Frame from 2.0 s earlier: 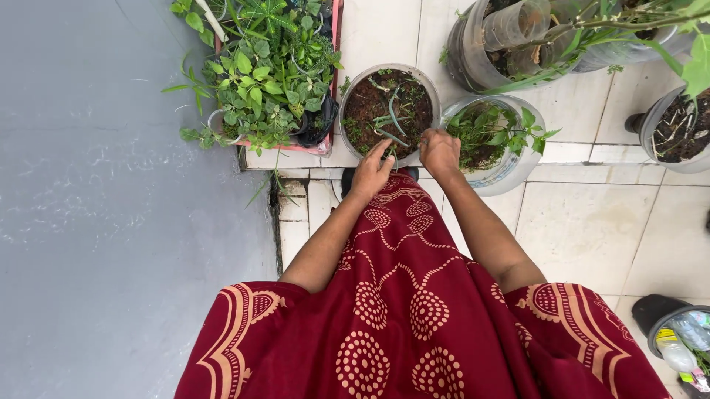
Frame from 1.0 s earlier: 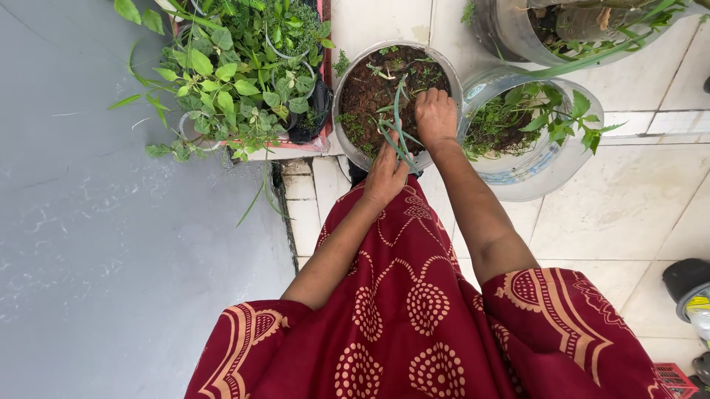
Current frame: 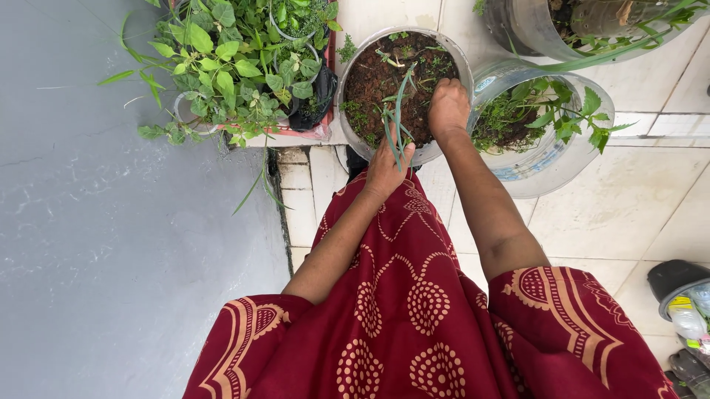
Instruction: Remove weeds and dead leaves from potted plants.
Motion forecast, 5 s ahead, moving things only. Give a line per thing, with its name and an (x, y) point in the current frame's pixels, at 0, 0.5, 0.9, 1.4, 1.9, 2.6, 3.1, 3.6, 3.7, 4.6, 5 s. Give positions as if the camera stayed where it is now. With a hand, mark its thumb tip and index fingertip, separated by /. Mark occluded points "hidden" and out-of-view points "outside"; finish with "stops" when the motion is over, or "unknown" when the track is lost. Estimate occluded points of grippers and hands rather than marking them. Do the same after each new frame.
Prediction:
left hand: (413, 146)/(391, 119) (413, 145)/(391, 118) (421, 150)/(404, 120) (434, 160)/(429, 133) (495, 165)/(498, 138) (495, 172)/(497, 145) (420, 156)/(417, 134) (398, 152)/(396, 131) stops
right hand: (443, 96)/(442, 90) (439, 97)/(443, 95) (438, 127)/(443, 127) (459, 147)/(465, 147) (517, 153)/(517, 157) (513, 148)/(524, 142) (437, 136)/(444, 128) (429, 133)/(433, 131) (428, 134)/(432, 132) (427, 125)/(429, 124) (428, 125)/(432, 122)

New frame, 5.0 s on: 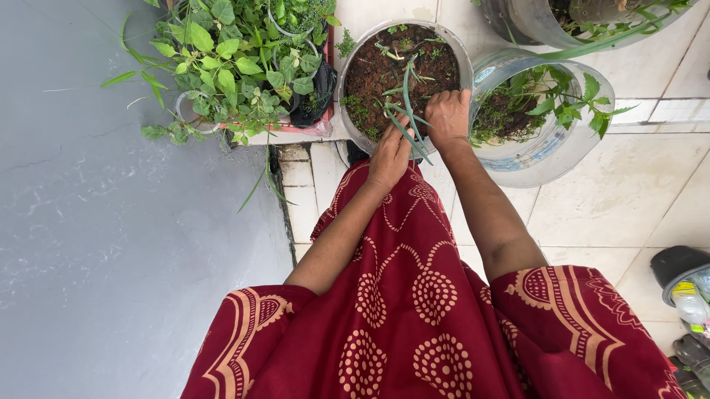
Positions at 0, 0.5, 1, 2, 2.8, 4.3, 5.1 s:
left hand: (411, 131)/(407, 115) (412, 131)/(409, 114) (414, 132)/(409, 107) (421, 135)/(416, 108) (444, 141)/(441, 115) (447, 148)/(446, 123) (409, 143)/(410, 119)
right hand: (438, 108)/(442, 105) (439, 107)/(441, 104) (440, 108)/(440, 104) (444, 127)/(443, 124) (463, 130)/(465, 129) (459, 133)/(470, 121) (434, 120)/(435, 119)

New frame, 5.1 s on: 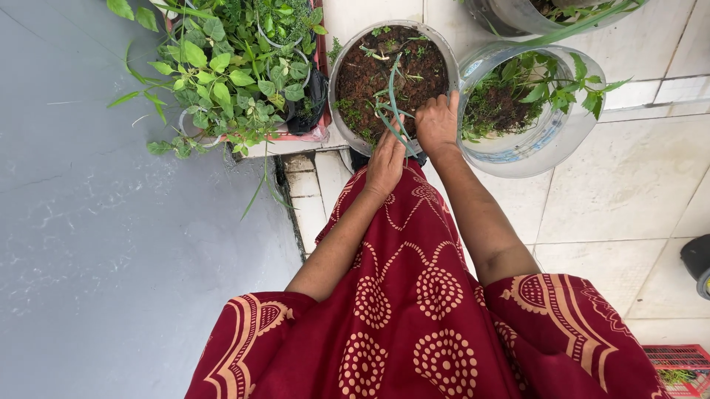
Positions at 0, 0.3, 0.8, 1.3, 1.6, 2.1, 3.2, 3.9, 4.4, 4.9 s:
left hand: (402, 137)/(402, 115) (401, 138)/(402, 115) (403, 136)/(401, 114) (420, 140)/(414, 114) (433, 140)/(426, 113) (492, 145)/(491, 112) (417, 129)/(410, 102) (391, 131)/(385, 107) (401, 138)/(392, 114) (440, 160)/(435, 128)
right hand: (427, 116)/(428, 115) (428, 116)/(431, 115) (429, 110)/(428, 109) (431, 124)/(432, 123) (444, 125)/(447, 125) (515, 126)/(518, 128) (411, 99)/(425, 73) (400, 93)/(404, 89) (414, 106)/(418, 105) (447, 134)/(454, 134)

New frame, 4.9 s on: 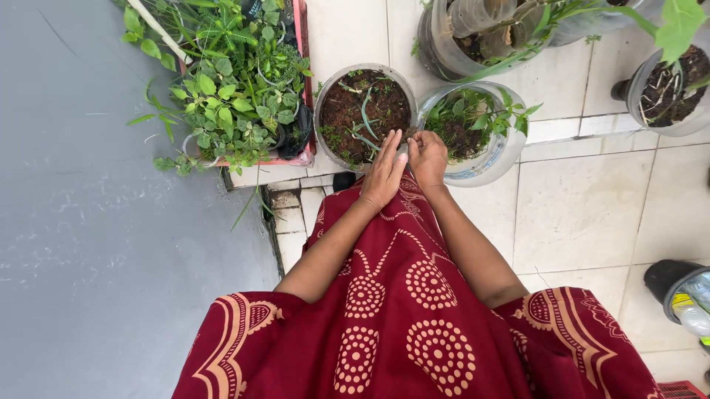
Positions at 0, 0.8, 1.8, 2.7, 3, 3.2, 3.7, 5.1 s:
left hand: (403, 155)/(398, 130) (486, 198)/(479, 164) (439, 197)/(431, 169) (393, 168)/(385, 143) (385, 149)/(379, 126) (382, 131)/(376, 109) (374, 100)/(368, 83) (355, 93)/(353, 79)
right hand: (410, 139)/(416, 138) (503, 164)/(510, 163) (493, 168)/(503, 165) (443, 150)/(450, 144) (424, 135)/(430, 129) (416, 117)/(420, 111) (402, 80)/(411, 60) (360, 67)/(374, 63)

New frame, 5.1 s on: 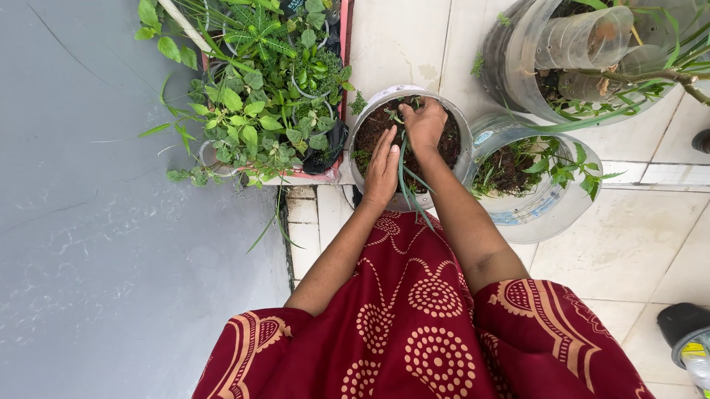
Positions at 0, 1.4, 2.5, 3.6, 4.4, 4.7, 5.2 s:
small green weed sprig: hidden (441, 118) (539, 245) (515, 223) hidden hidden hidden
left hand: (396, 146)/(394, 126) (393, 160)/(394, 138) (539, 289)/(553, 253) (513, 273)/(518, 244) (356, 214)/(363, 199) (327, 197)/(339, 172) (319, 188)/(329, 162)
right hand: (402, 106)/(419, 101) (432, 117)/(441, 114) (531, 238)/(531, 236) (510, 226)/(521, 215) (384, 222)/(384, 209) (364, 203)/(362, 185) (347, 190)/(350, 174)

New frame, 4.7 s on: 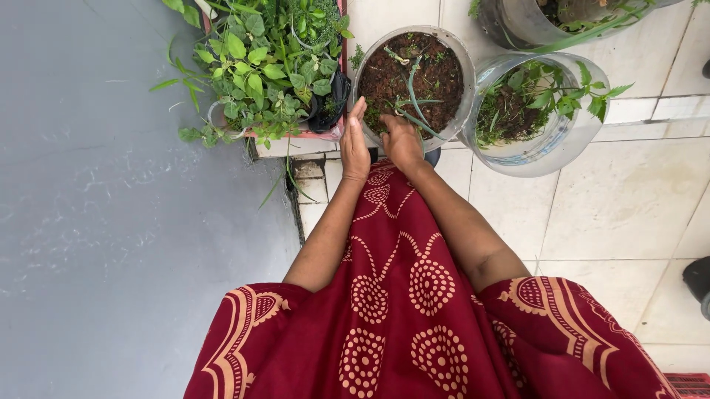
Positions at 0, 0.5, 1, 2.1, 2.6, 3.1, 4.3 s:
clump of tiny green weeds: (372, 116) (367, 115) hidden hidden hidden (390, 126) (414, 122)
left hand: (351, 117)/(361, 97) (343, 110)/(351, 89) (342, 109)/(348, 90) (345, 115)/(348, 95) (345, 116)/(348, 95) (346, 117)/(349, 97) (390, 123)/(398, 101)
right hand: (384, 134)/(382, 115) (366, 126)/(369, 109) (358, 113)/(361, 92) (366, 117)/(368, 110) (374, 116)/(376, 115) (380, 127)/(381, 126) (418, 128)/(420, 126)

